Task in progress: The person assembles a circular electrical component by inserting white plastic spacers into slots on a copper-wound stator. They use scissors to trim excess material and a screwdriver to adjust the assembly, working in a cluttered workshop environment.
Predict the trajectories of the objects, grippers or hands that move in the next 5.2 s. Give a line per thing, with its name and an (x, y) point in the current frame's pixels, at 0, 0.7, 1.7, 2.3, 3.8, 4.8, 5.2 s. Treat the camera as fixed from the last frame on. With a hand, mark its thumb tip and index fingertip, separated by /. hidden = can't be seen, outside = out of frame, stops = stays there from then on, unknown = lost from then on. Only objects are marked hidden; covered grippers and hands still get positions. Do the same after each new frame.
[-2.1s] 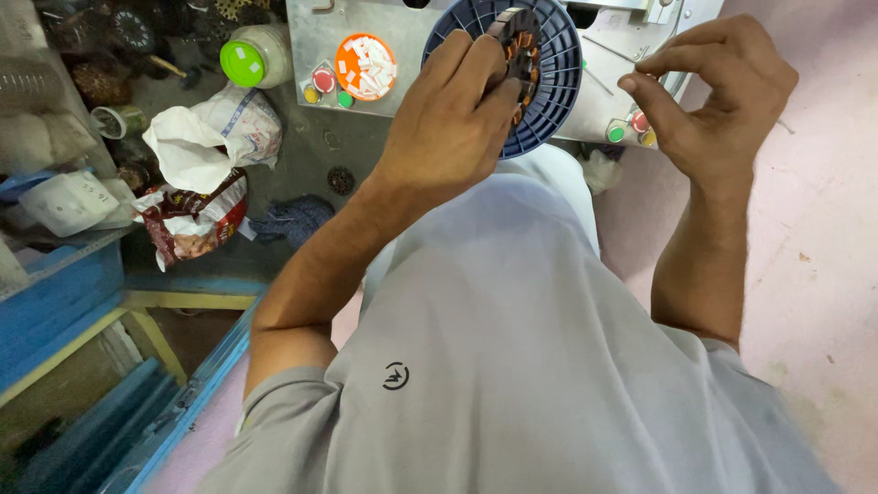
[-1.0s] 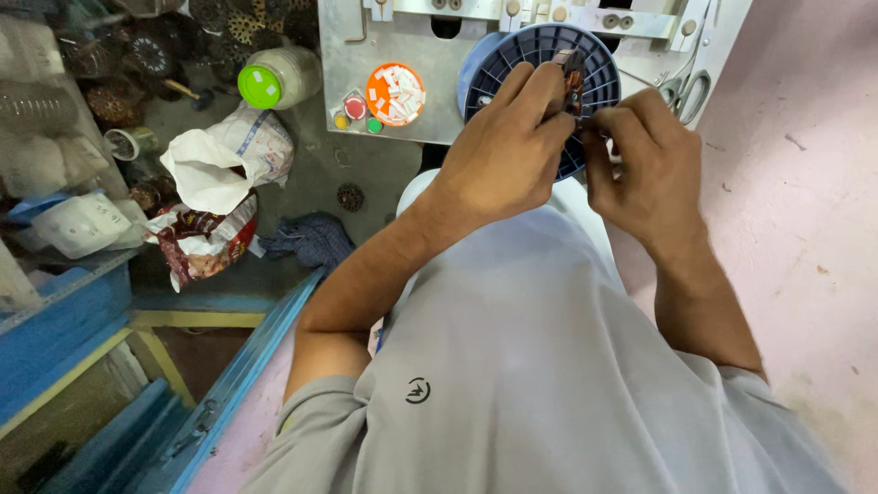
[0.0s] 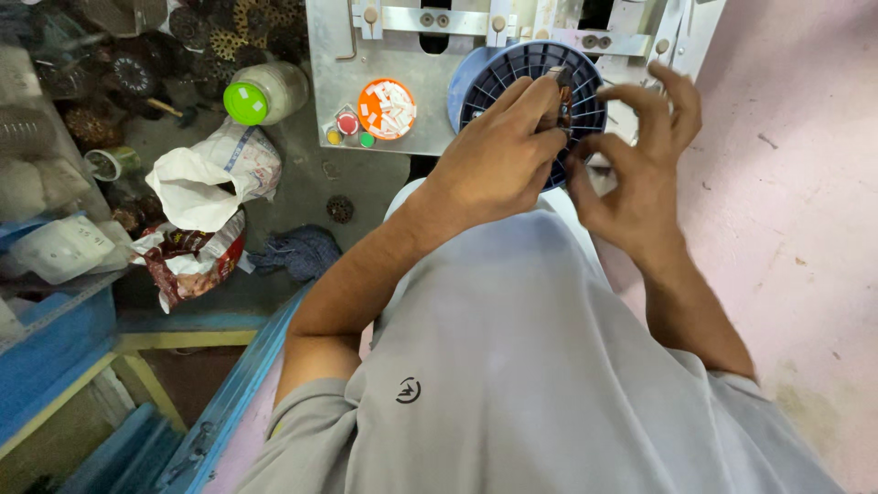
copper-wound stator: (562, 104) (560, 97) (557, 100) (556, 110) (551, 131) (524, 116) (521, 116)
left hand: (550, 158)/(544, 156) (548, 150)/(547, 144) (545, 150)/(543, 151) (545, 154)/(548, 154) (569, 104)/(594, 80) (454, 80)/(457, 77) (436, 73)/(442, 77)
right hand: (579, 154)/(586, 155) (571, 153)/(579, 150) (565, 159)/(576, 155) (565, 165)/(574, 160) (574, 112)/(594, 110) (546, 121)/(564, 119) (548, 116)/(564, 119)

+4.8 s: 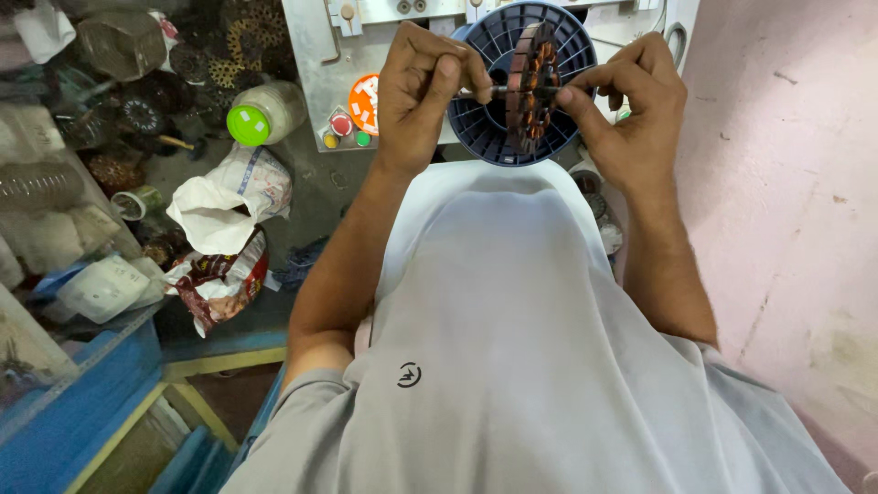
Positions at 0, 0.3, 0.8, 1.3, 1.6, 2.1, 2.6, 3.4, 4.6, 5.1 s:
copper-wound stator: (530, 88) (525, 88) (531, 91) (526, 89) (533, 100) (561, 133) (549, 110) (551, 113) (550, 106) (565, 57)
scissors: (671, 36) (671, 36) (671, 36) (648, 40) (668, 47) (753, 171) (595, 237) (596, 211) (602, 200) (670, 169)
left hand: (451, 62)/(454, 59) (431, 58)/(438, 62) (472, 80)/(471, 71) (456, 98)/(449, 90) (371, 64)/(365, 62) (580, 105)/(574, 79) (589, 87)/(578, 80) (595, 81)/(581, 85) (599, 71)/(562, 86) unknown
right hand: (553, 89)/(572, 83) (555, 83)/(572, 84) (603, 67)/(619, 66) (655, 41)/(677, 19) (652, 56)/(679, 40) (725, 206)/(712, 190) (604, 298)/(586, 271) (600, 275)/(588, 251) (616, 259)/(589, 243) (644, 217)/(649, 206)

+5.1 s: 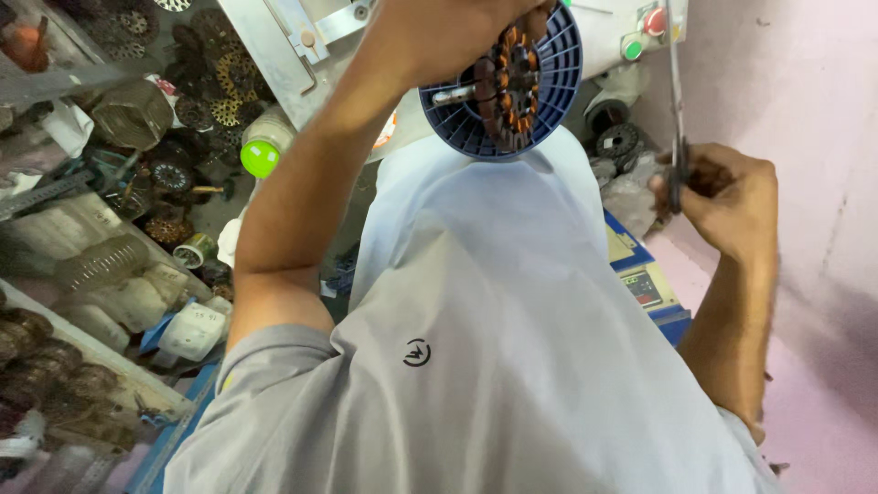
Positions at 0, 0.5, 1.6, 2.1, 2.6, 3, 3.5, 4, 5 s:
scissors: (678, 123) outside outside stops
right hand: (658, 182)/(664, 166) outside (641, 96)/(652, 87) (633, 75)/(638, 52) (641, 76)/(653, 57) (635, 87)/(642, 69) (567, 137)/(569, 124) (473, 161)/(469, 150) (426, 146)/(419, 143)

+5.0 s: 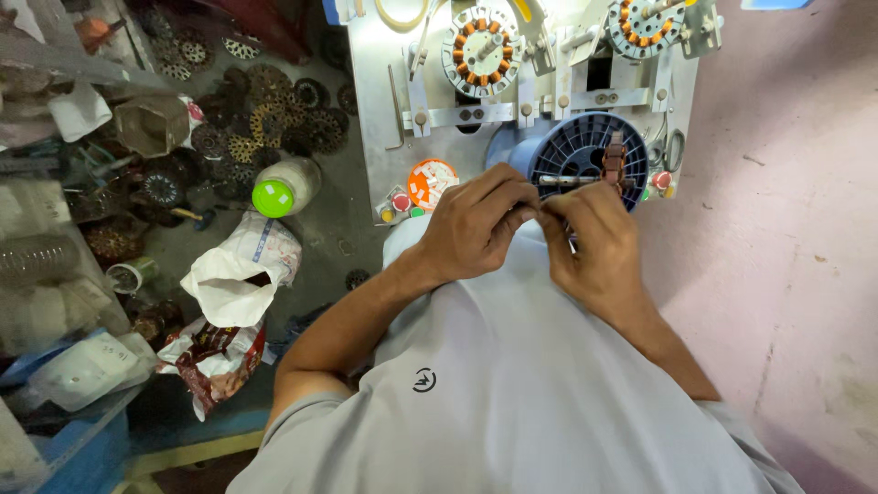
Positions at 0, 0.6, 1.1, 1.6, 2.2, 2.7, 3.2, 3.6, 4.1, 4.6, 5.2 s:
copper-wound stator: (615, 162) (615, 162) (615, 162) (651, 172) (618, 157) (675, 186) (676, 173) (665, 167) (659, 174) (654, 157) (614, 165)
green-handled screwdriver: (685, 130) (685, 130) (685, 130) (685, 130) (685, 130) (685, 130) (685, 130) (685, 130) (685, 130) (698, 100) (725, 164)
left hand: (529, 208)/(530, 198) (537, 181)/(529, 166) (560, 167)/(559, 151) (605, 187)/(623, 132) (580, 174)/(583, 162) (619, 179)/(617, 170) (665, 181)/(660, 164) (632, 202)/(639, 191) (652, 237)/(625, 173) (698, 186)/(652, 119) (644, 204)/(625, 116)
right hand: (545, 209)/(550, 204) (610, 155)/(618, 146) unknown

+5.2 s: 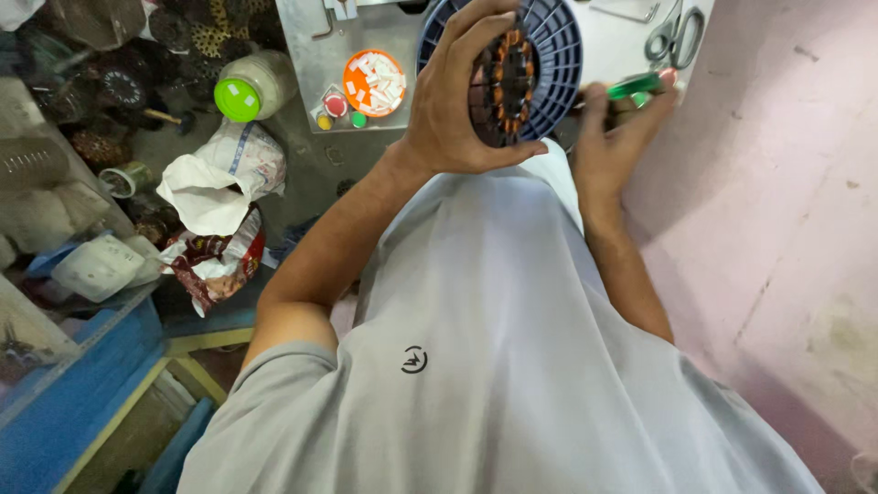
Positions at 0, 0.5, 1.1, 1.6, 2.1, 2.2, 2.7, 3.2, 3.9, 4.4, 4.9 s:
copper-wound stator: (503, 85) (502, 80) (489, 96) (471, 87) (475, 89) (478, 88) (488, 75) stops
green-handled screwdriver: (620, 92) (546, 113) (463, 109) (461, 56) (469, 36) (456, 25) (685, 69) (746, 47) (788, 97) (666, 127) (515, 189)
white plastic spacer: hidden hidden hidden hidden hidden hidden hidden hidden hidden (348, 88) (448, 162)
left hand: (546, 138)/(503, 14) (489, 111)/(482, 34) (470, 91)/(483, 40) (456, 88)/(468, 59) (458, 91)/(473, 56) (457, 88)/(475, 57) (383, 38)/(372, 12) (371, 76)/(365, 66) (342, 84)/(345, 72) (363, 76)/(356, 77) (433, 160)/(424, 143)
right hand: (601, 71)/(662, 55) (556, 107)/(670, 123) (501, 109)/(543, 150) (517, 72)/(577, 40) (520, 66)/(567, 24) (517, 68)/(556, 22) (657, 71)/(789, 53) (681, 64)/(773, 33) (731, 77)/(721, 50) (603, 114)/(575, 101) (453, 174)/(460, 145)

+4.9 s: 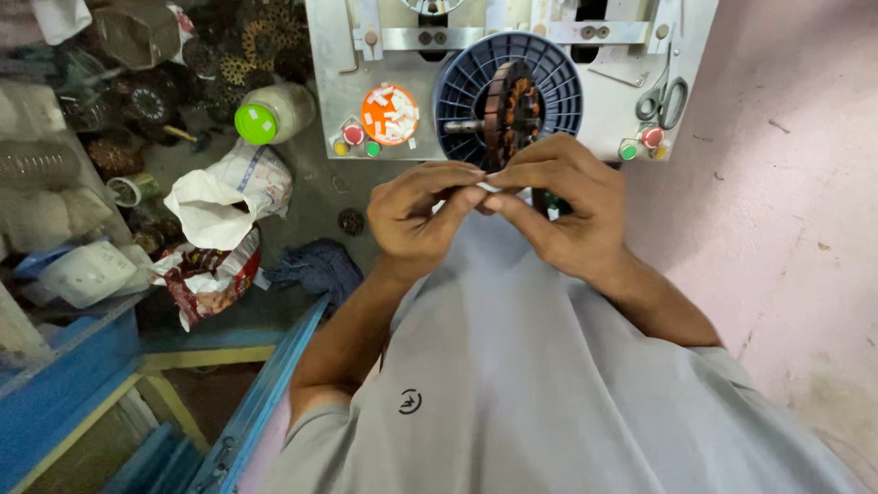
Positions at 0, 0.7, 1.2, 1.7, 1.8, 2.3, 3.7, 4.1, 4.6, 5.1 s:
copper-wound stator: (513, 113) (498, 116) (497, 129) (502, 134) (497, 133) (497, 130) (514, 128) (509, 126) (493, 125) (495, 114)
green-handled screwdriver: (560, 206) (539, 178) (533, 173) (517, 177) (512, 169) (559, 119) (521, 187) (519, 123) (544, 88) (658, 131)
white plastic spacer: (488, 188) (493, 152) (495, 128) (487, 125) (483, 122) hidden hidden hidden hidden hidden
left hand: (474, 186)/(468, 170) (464, 139)/(452, 91) (474, 132)/(478, 87) (470, 122)/(480, 85) (471, 118)/(478, 83) (473, 131)/(480, 79) (490, 130)/(504, 92) (485, 126)/(496, 93) (478, 116)/(488, 80) (391, 94)/(386, 86)
right hand: (493, 199)/(503, 173) (509, 137)/(511, 130) (500, 131)/(506, 126) (503, 133)/(491, 124) (505, 138)/(486, 123) (507, 128)/(507, 113) (519, 168)/(535, 196) (510, 131)/(536, 117) (530, 102)/(549, 73) (648, 135)/(664, 122)

